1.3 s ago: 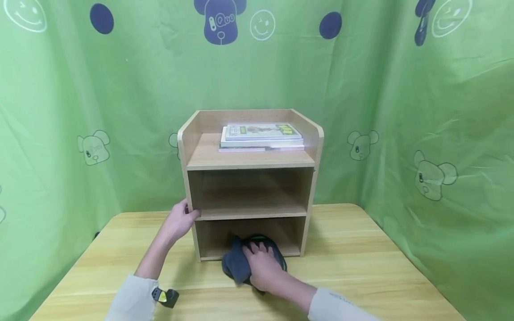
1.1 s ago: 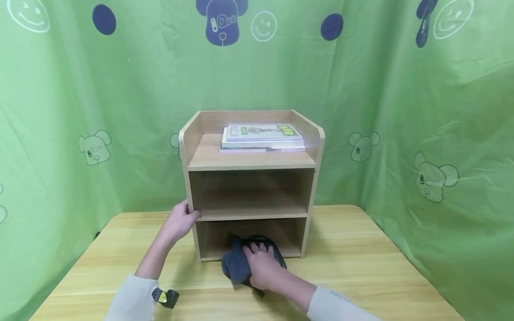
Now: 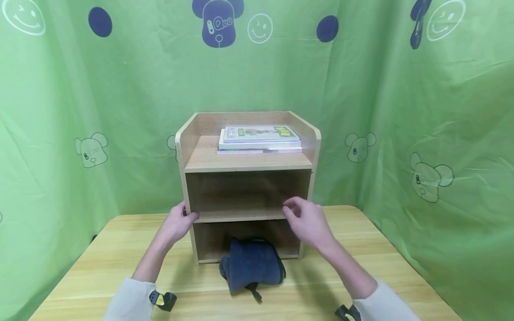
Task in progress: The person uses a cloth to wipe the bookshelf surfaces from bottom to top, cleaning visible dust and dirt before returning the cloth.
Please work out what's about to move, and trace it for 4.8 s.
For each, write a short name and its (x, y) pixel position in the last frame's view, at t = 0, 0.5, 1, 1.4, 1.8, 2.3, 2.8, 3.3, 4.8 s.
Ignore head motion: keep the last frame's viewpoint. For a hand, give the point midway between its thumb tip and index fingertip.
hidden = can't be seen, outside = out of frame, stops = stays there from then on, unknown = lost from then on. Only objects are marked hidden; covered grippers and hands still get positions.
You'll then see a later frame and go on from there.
dark blue cloth with green trim: (252, 265) (252, 265) (252, 265) (252, 265) (252, 265) (252, 265) (252, 265) (255, 263) (223, 202)
left hand: (211, 206) (211, 207) (211, 206) (211, 206) (211, 207) (210, 206) (214, 242) (273, 261) (241, 199)
right hand: (295, 206) (279, 226) (310, 205) (319, 200) (316, 204) stops

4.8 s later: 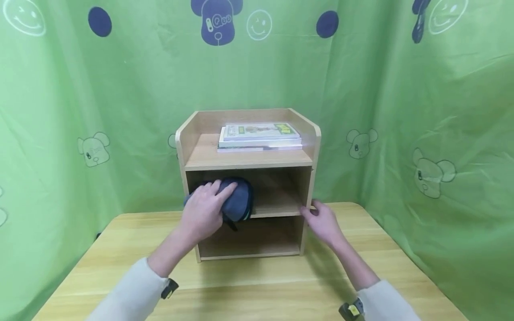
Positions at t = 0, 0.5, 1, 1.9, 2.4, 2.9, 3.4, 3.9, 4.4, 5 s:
dark blue cloth with green trim: (223, 200) (217, 212) (220, 213) (255, 212) (278, 211) (230, 213) (238, 211) (281, 210) (298, 203) (312, 191)
left hand: (241, 197) (236, 214) (240, 214) (280, 213) (305, 215) (256, 216) (265, 214) (307, 213) (312, 195) (319, 186)
right hand: (317, 202) (316, 202) (312, 220) (313, 220) (315, 227) (313, 221) (313, 221) (314, 228) stops

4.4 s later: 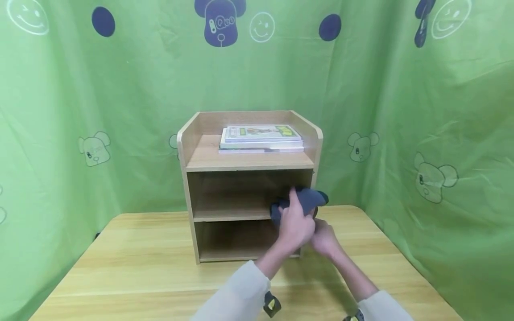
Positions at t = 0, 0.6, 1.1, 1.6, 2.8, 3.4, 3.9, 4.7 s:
dark blue cloth with green trim: (299, 205) (313, 193) (311, 208) (313, 205) (290, 212) (282, 214) (240, 214) (248, 214)
left hand: (313, 198) (320, 188) (314, 206) (319, 204) (310, 213) (298, 215) (255, 217) (267, 217)

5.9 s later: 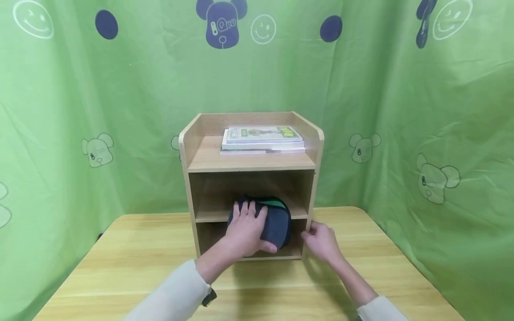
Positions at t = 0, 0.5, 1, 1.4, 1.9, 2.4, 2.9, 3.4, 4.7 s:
dark blue cloth with green trim: (260, 222) (263, 205) (256, 208) stops
left hand: (283, 226) (271, 201) (272, 208) (280, 212) (253, 185) (202, 183) (214, 206) (215, 216) (214, 218)
right hand: (315, 231) (314, 231) (315, 232) (314, 231) (314, 231) (314, 232) (314, 232) (315, 231) (253, 215)

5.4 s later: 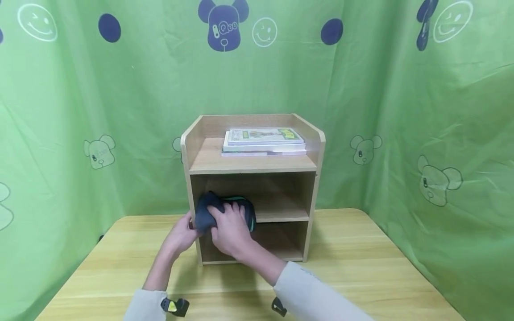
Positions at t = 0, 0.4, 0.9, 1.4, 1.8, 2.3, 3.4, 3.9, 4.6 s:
dark blue cloth with green trim: (225, 213) (218, 207) (209, 194) (217, 212) (217, 214) (205, 195) (227, 217) (245, 216) (242, 178)
right hand: (224, 216) (220, 203) (214, 187) (219, 213) (218, 214) (213, 191) (229, 224) (249, 218) (264, 171)

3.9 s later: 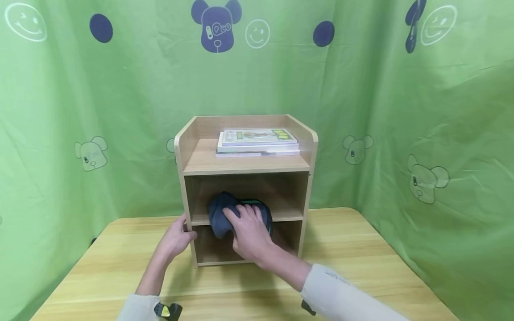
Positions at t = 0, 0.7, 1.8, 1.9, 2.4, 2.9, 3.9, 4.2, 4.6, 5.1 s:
dark blue cloth with green trim: (239, 216) (236, 178) (284, 154) (275, 155) (212, 161) (255, 160) (233, 161) (214, 162) (251, 162) (276, 161)
right hand: (244, 218) (258, 171) (279, 153) (268, 156) (209, 164) (256, 167) (234, 167) (215, 167) (252, 167) (276, 164)

